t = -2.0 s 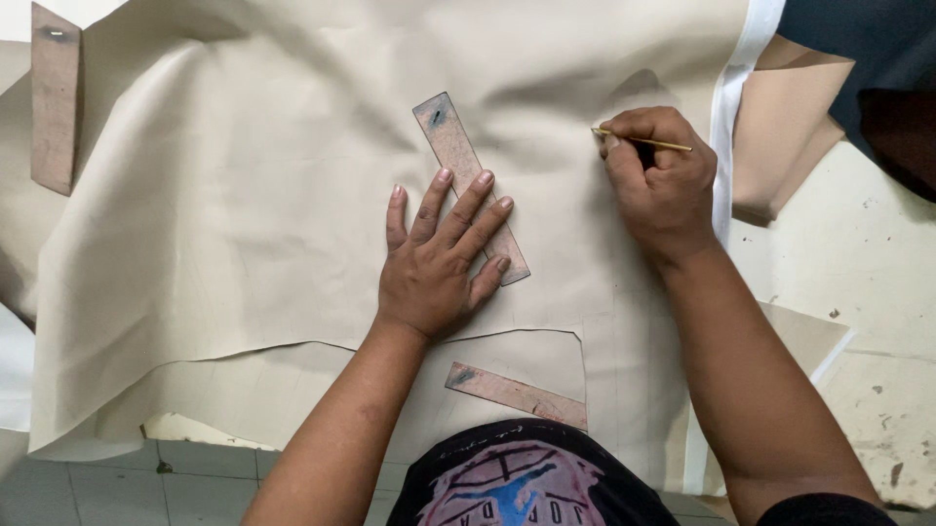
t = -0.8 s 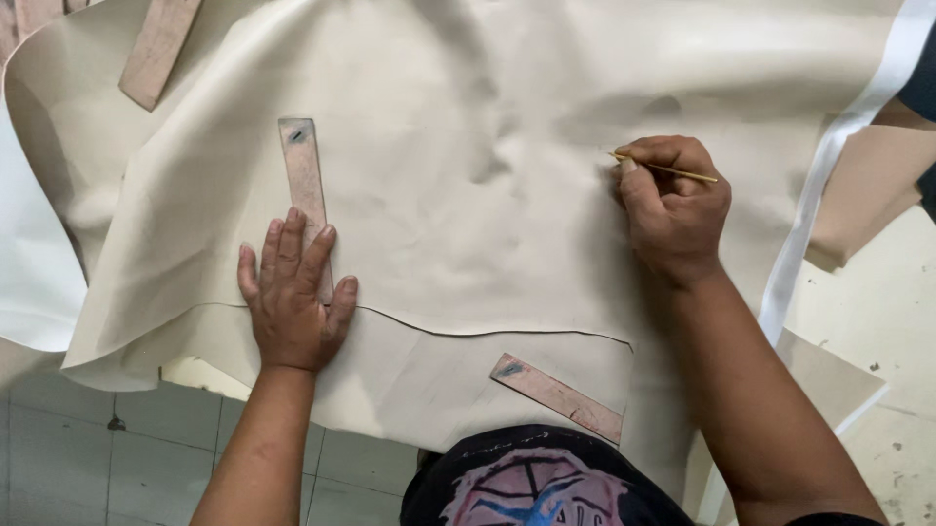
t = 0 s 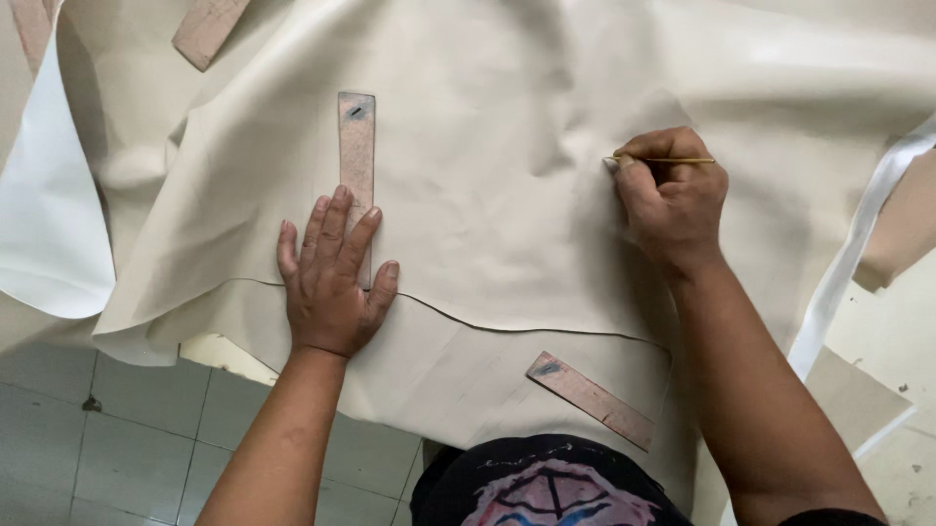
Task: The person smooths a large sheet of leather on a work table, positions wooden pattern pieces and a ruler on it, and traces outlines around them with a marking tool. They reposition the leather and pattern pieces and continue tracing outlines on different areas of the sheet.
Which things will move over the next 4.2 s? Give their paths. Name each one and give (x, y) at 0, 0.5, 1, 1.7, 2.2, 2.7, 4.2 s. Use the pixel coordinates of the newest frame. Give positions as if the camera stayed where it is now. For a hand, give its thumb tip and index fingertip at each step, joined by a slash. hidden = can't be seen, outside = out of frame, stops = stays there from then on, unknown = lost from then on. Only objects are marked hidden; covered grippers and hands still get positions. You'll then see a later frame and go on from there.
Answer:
beige leather sheet with cut-out edge and white backing: (475, 190) (475, 190) (475, 190) (475, 190) (477, 175) (479, 180) (521, 110)
thin gold marking pen: (664, 159) (629, 143) (587, 136) (527, 117) (491, 105) (446, 110) hidden
straight pinkish pattern strip: (355, 187) (355, 185) (352, 181) (341, 173) (328, 165) (298, 162) (328, 296)
straight pinkish pattern strip: (591, 399) (591, 399) (591, 399) (591, 399) (591, 399) hidden (542, 500)
left hand: (390, 263)/(376, 214) (391, 263)/(378, 213) (392, 262)/(378, 213) (389, 260)/(370, 213) (381, 257)/(364, 211) (367, 261)/(331, 201) (310, 315)/(321, 283)
right hand: (628, 157)/(629, 152) (590, 144)/(592, 138) (551, 137)/(552, 133) (504, 121)/(502, 114) (469, 114)/(465, 104) (421, 106)/(419, 100) (535, 491)/(542, 482)

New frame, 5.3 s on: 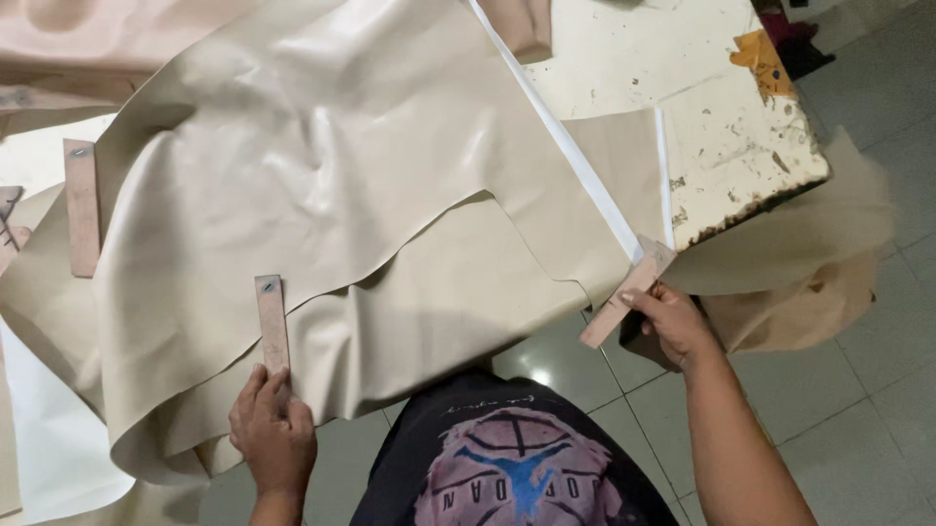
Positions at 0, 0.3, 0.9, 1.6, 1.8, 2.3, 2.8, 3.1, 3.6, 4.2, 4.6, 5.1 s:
beige leather sheet with cut-out edge and white backing: (314, 183) (318, 180) (386, 157) (351, 205) (365, 204) (334, 211) (347, 209) (357, 208) (336, 214) (336, 214) (291, 255) (193, 298)
straight pinkish pattern strip: (273, 336) (281, 335) (293, 351) (293, 351) (293, 351) (293, 351) (293, 351) (293, 351) (373, 333) (402, 279) (322, 242) (248, 272)
straight pinkish pattern strip: (626, 295) (671, 310) (643, 256) (609, 189) (618, 135) (519, 114) (481, 195) (458, 242) (421, 320) (459, 284) (387, 274) (341, 291)
left hand: (294, 401)/(282, 369) (298, 396)/(285, 374) (619, 289)/(627, 281) (643, 344)/(638, 329) (571, 342)/(553, 326) (254, 445)/(201, 468) (152, 402)/(94, 424) (195, 325)/(121, 315) (389, 374)/(367, 367) (317, 384)/(304, 384) (102, 412)/(13, 417) outside
right hand: (616, 283)/(623, 287) (663, 318)/(665, 320) (714, 325)/(696, 316) (602, 184)/(606, 185) (605, 130)/(612, 136) (509, 97)/(519, 90) unknown

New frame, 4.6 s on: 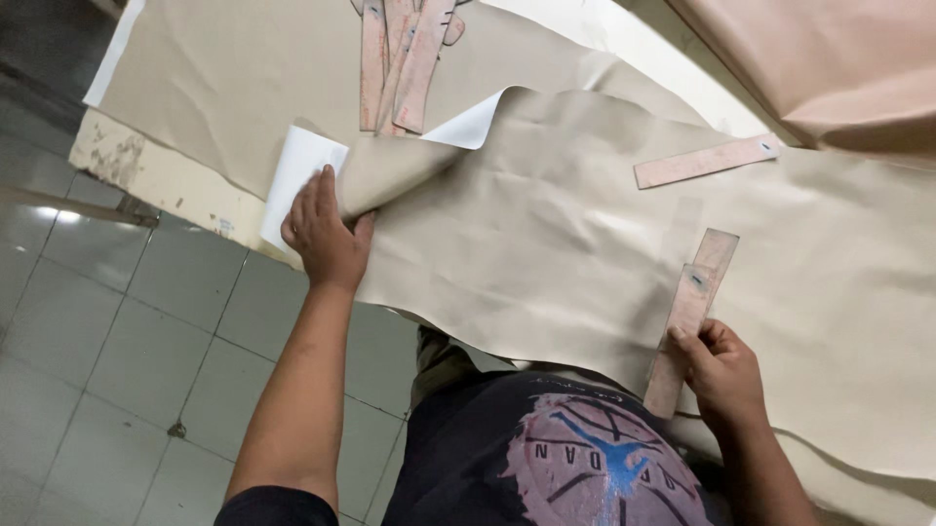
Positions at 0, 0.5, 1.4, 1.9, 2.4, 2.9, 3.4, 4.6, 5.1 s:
beige leather sheet with cut-out edge and white backing: (643, 263) (556, 228) (561, 246) (630, 267) (700, 303) (783, 330) (723, 316) (783, 306) (783, 306)
long beige leather sheet with white ends: (249, 80) (249, 80) (249, 80) (249, 80) (249, 80) (249, 80) (249, 80) (499, 199) (484, 193)
straight pinkish pattern strip: (701, 292) (650, 274) (736, 289) outside outside (926, 287) (860, 225) (852, 362) (671, 294)
straight pinkish pattern strip: (679, 340) (636, 319) (711, 339) outside outside (868, 316) (802, 259) (812, 371) (617, 319)
pinkish pattern strip with slanted end: (706, 161) (706, 161) (706, 161) (706, 161) (706, 161) (706, 161) (806, 235) (823, 352) (641, 300)
left hand: (368, 212)/(327, 164) (305, 137)/(288, 117) (271, 187)/(274, 162) (253, 185)/(224, 165) (274, 142)/(267, 126) (599, 332)/(612, 292) (515, 269)/(496, 243) (304, 183)/(281, 200) (190, 137)/(189, 147)
right hand: (675, 328)/(672, 328) (646, 300)/(656, 312) (728, 328)/(725, 331) outside outside (874, 293)/(874, 289) (813, 228)/(820, 228) (834, 365)/(836, 370) (653, 318)/(665, 329)

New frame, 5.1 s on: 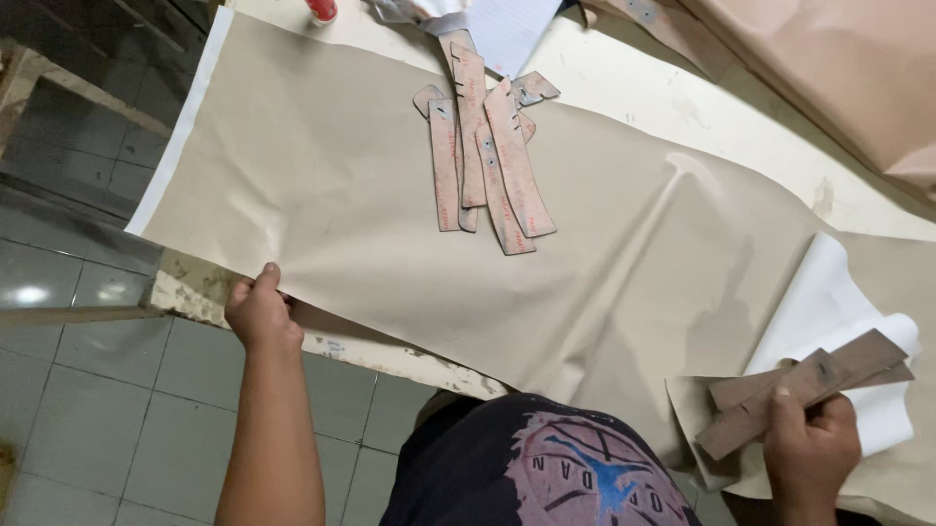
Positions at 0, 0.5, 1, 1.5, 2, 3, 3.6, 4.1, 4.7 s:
beige leather sheet with cut-out edge and white backing: (863, 336) (863, 336) (926, 392) outside outside (777, 328) (752, 331) (761, 348) (835, 363)
long beige leather sheet with white ends: (570, 270) (566, 283) (558, 288) (587, 290) (845, 239) stops
straight pinkish pattern strip: (826, 377) (842, 378) (654, 311) stops
straight pinkish pattern strip: (768, 405) (775, 406) (619, 345) stops
pinkish pattern strip with slanted end: (790, 383) (794, 383) (652, 322) stops
left hand: (271, 262)/(273, 273) (260, 277)/(256, 280) (306, 296)/(287, 296) (394, 333)/(374, 339) (753, 445)/(745, 345) (503, 287)/(491, 253) (562, 249)/(546, 218) (480, 267)/(440, 241) (679, 291)/(669, 247)
right hand: (784, 387)/(795, 395) (795, 394)/(795, 394) (825, 406)/(845, 408) outside outside (858, 475)/(864, 487) outside outside outside

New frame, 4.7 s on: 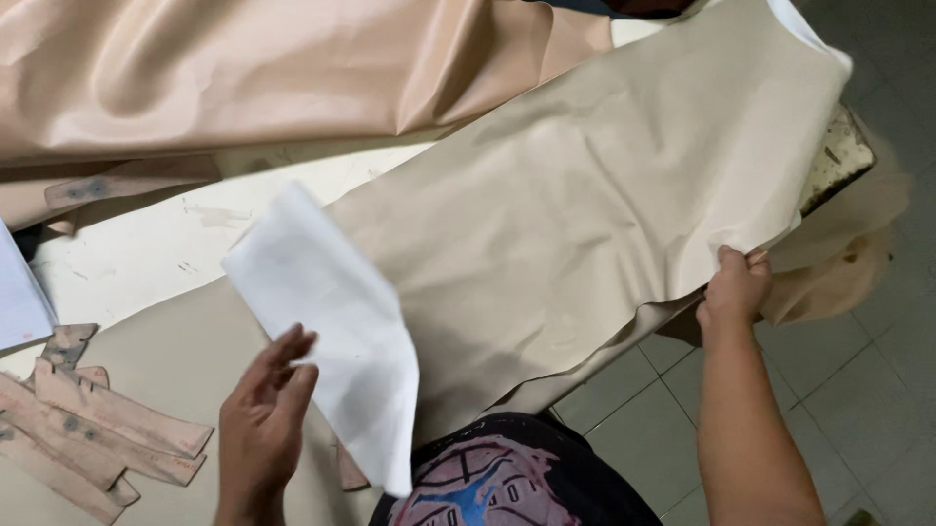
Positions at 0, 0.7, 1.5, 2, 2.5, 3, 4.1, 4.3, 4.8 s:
beige leather sheet with cut-out edge and white backing: (534, 248) (523, 257) (488, 267) (491, 257) (375, 5) hidden outside stops
long beige leather sheet with white ends: (175, 351) (175, 351) (175, 351) (175, 351) (175, 351) (334, 352) (349, 352) stops
thin gold marking pen: hidden hidden (700, 202) (687, 165) hidden hidden (480, 320) hidden hidden
curved notched pattern piece: (120, 412) (120, 412) (120, 412) (120, 412) (120, 412) (120, 412) (120, 412) (103, 410) (213, 361)
long notched pattern piece: (44, 435) (44, 435) (44, 435) (44, 435) (44, 435) (44, 435) (44, 435) (44, 435) outside
long pinkish pattern piece with dark spot: (117, 447) (117, 447) (117, 447) (117, 447) (117, 447) (117, 447) (117, 447) (89, 443) (190, 389)
left hand: (305, 374)/(283, 337) (254, 354)/(227, 354) (336, 357)/(295, 347) (322, 372)/(316, 337) (15, 65)/outside (347, 423)/(280, 408) (251, 422)/(200, 423) (183, 418)/(96, 453) (104, 399)/outside
right hand: (724, 236)/(729, 231) (669, 240)/(678, 226) (660, 212)/(675, 191) (639, 173)/(657, 162) outside (698, 197)/(738, 181) (488, 331)/(462, 299) (476, 337)/(450, 296) (465, 341)/(445, 295)

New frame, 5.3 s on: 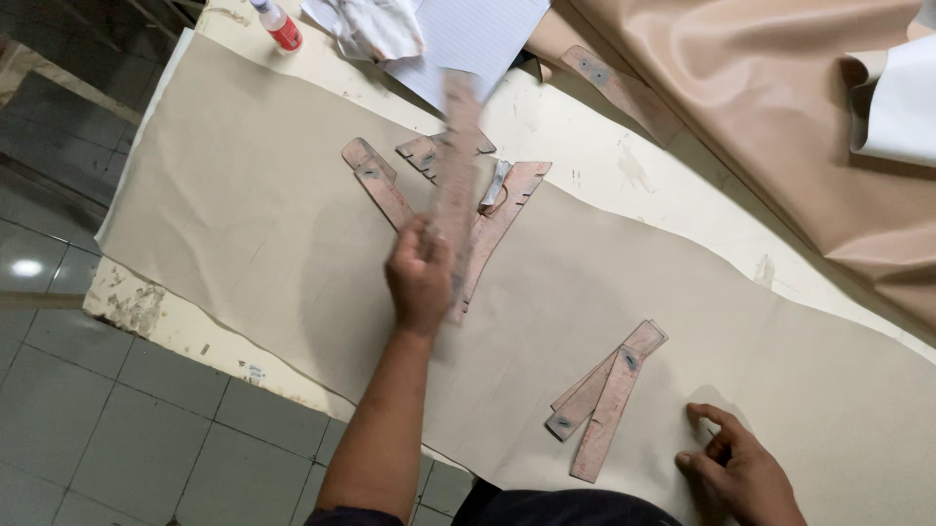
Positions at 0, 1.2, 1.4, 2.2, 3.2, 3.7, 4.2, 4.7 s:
long notched pattern piece: (456, 175) (574, 273) stops
small worn pattern piece with rounded end: (465, 143) (532, 141) (570, 158) (717, 477) outside (909, 500) (883, 483) (878, 485)
left hand: (444, 231)/(436, 212) (520, 163)/(510, 120) (544, 166)/(548, 153) (712, 457)/(718, 455) (714, 487)/(722, 442) (759, 481)/(768, 449) (850, 492)/(873, 447) (847, 504)/(865, 455)
right hand: (669, 451)/(685, 401) (677, 456)/(694, 415) (677, 458)/(695, 419) (721, 510)/(704, 486) outside/(935, 518) (927, 513)/(922, 500) (894, 524)/(904, 485) (892, 523)/(897, 483)

